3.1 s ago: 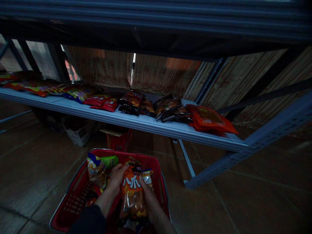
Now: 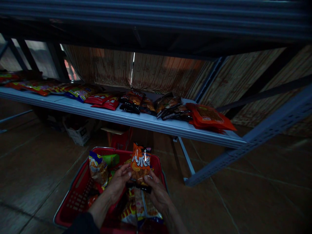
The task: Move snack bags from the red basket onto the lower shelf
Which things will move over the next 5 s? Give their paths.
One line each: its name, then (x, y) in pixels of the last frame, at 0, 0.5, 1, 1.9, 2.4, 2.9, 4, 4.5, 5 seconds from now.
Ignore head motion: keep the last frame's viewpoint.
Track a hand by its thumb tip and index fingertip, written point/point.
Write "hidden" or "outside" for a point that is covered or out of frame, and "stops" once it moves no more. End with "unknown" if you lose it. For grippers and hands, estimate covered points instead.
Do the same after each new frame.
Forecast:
orange and black snack bag: (140, 166) (141, 166) (141, 167) (136, 168) (136, 174) (133, 176) (141, 183) (133, 170) (143, 172)
left hand: (133, 172)/(132, 165) (134, 172)/(131, 166) (135, 177)/(136, 169) (134, 175)/(135, 168) (130, 158)/(132, 158) (128, 158)/(127, 153) (140, 159)/(140, 157) (124, 151)/(124, 149) (134, 157)/(139, 160)
right hand: (145, 176)/(144, 167) (146, 175)/(145, 170) (145, 176)/(145, 168) (147, 175)/(147, 167) (142, 178)/(140, 172) (141, 181)/(138, 174) (152, 158)/(149, 158) (131, 203)/(137, 170) (152, 184)/(147, 175)

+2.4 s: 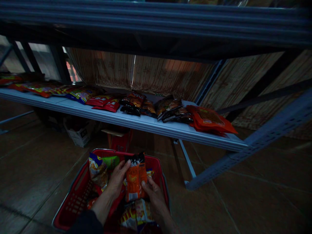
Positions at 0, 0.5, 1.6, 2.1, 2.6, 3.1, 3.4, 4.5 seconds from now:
orange and black snack bag: (136, 177) (133, 179) (141, 186) (133, 172) (143, 175) (141, 173) (143, 173) (144, 166)
left hand: (130, 161)/(132, 161) (128, 160)/(127, 155) (140, 161)/(140, 160) (124, 153)/(124, 152) (134, 159)/(139, 162) (137, 164)/(138, 164) (143, 191)/(143, 179) (137, 189)/(136, 180)
right hand: (143, 181)/(140, 175) (141, 184)/(138, 177) (152, 161)/(149, 160) (131, 206)/(137, 172) (152, 187)/(147, 178) (150, 188)/(149, 175) (150, 184)/(147, 175) (152, 190)/(146, 172)

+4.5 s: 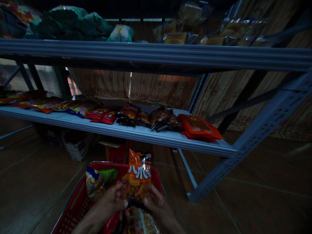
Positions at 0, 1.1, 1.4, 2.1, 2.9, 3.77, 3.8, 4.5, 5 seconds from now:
orange and black snack bag: (138, 176) (141, 151) (145, 124) (144, 112) (144, 114) stops
left hand: (132, 201)/(131, 191) (133, 171)/(132, 163) (138, 138)/(137, 133) (140, 116)/(140, 111) (142, 117)/(143, 118) (129, 109)/(126, 108) (130, 109)/(126, 108) (133, 112)/(134, 109) (133, 112)/(131, 106)
right hand: (146, 200)/(141, 183) (148, 169)/(142, 157) (149, 137)/(151, 127) (150, 120)/(149, 116) (142, 109)/(140, 108) (138, 108)/(137, 108) (138, 108)/(137, 108) (139, 108)/(141, 110) (141, 108)/(141, 107)

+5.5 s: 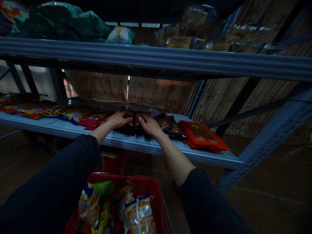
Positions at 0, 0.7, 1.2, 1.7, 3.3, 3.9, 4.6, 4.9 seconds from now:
orange and black snack bag: hidden hidden hidden (118, 218) outside outside (129, 217) (127, 219)
left hand: (132, 118)/(129, 112) (118, 218)/(116, 222) unknown
right hand: (140, 117)/(140, 114) (138, 191)/(135, 182) (129, 231)/(125, 223) (138, 213)/(134, 207) (132, 220)/(128, 209) unknown

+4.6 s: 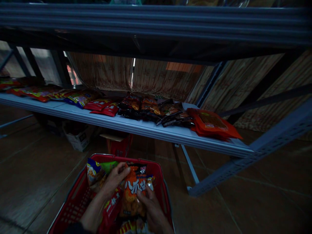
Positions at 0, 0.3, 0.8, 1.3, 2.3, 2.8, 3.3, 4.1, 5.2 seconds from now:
orange and black snack bag: (134, 191) (133, 192) (139, 183) (141, 177) (137, 177) (137, 176) (138, 174) (142, 171) (146, 177)
left hand: (130, 167)/(130, 167) (129, 167)/(128, 170) (138, 185)/(139, 178) (136, 189)/(138, 177) (141, 189)/(133, 174) (134, 189)/(131, 173) (134, 184)/(132, 169) (136, 186)/(136, 181) (140, 194)/(143, 183)
right hand: (138, 192)/(137, 181) (140, 189)/(137, 183) (146, 183)/(144, 179) (143, 194)/(143, 180) (140, 195)/(143, 178) (145, 189)/(141, 181) (144, 195)/(140, 184) (147, 190)/(144, 181) (153, 182)/(149, 174)

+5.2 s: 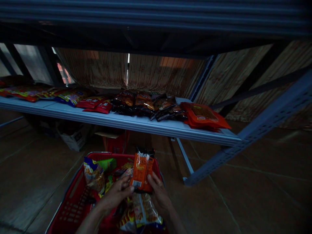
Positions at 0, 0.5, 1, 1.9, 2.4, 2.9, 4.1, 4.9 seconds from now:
orange and black snack bag: (142, 170) (138, 173) (139, 173) (137, 172) (129, 170) (134, 173) (129, 179) (131, 179)
left hand: (136, 186)/(140, 176) (132, 177)/(137, 173) (132, 177)/(131, 166) (136, 179)/(129, 164) (131, 173)/(123, 164) (130, 173)/(129, 165) (122, 158)/(121, 159) (124, 154)/(122, 156)
right hand: (149, 175)/(145, 168) (145, 178)/(141, 169) (145, 177)/(143, 168) (141, 181)/(140, 169) (143, 182)/(141, 171) (140, 184)/(138, 177) (137, 190)/(136, 177) (138, 190)/(138, 179)

